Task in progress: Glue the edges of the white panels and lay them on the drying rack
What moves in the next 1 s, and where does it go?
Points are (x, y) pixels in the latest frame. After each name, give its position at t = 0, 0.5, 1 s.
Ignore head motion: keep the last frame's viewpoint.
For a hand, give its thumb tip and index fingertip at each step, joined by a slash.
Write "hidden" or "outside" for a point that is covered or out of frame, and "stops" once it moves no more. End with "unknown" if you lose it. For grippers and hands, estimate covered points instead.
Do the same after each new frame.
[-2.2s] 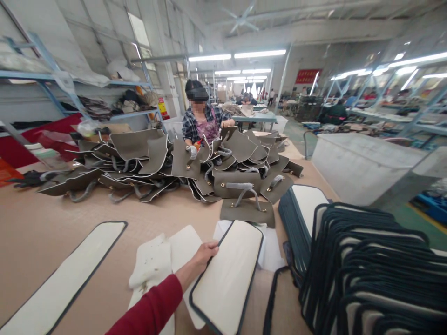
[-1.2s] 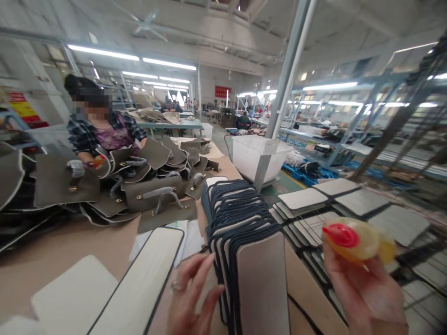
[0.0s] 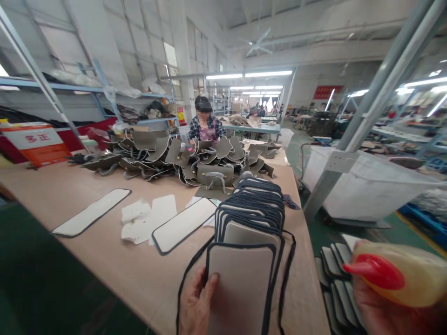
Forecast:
glue squeeze bottle with red nozzle: hidden (374, 265) (320, 263)
white panel with dark edging: (240, 290) (228, 305) (195, 329)
left hand: (217, 273)/(212, 267) (209, 283)/(220, 285) (201, 286)/(203, 296)

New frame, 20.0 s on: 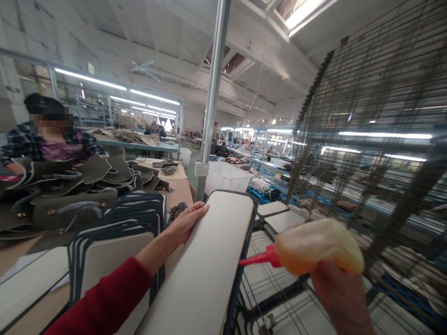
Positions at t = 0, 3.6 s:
left hand: (213, 209)/(206, 211) outside

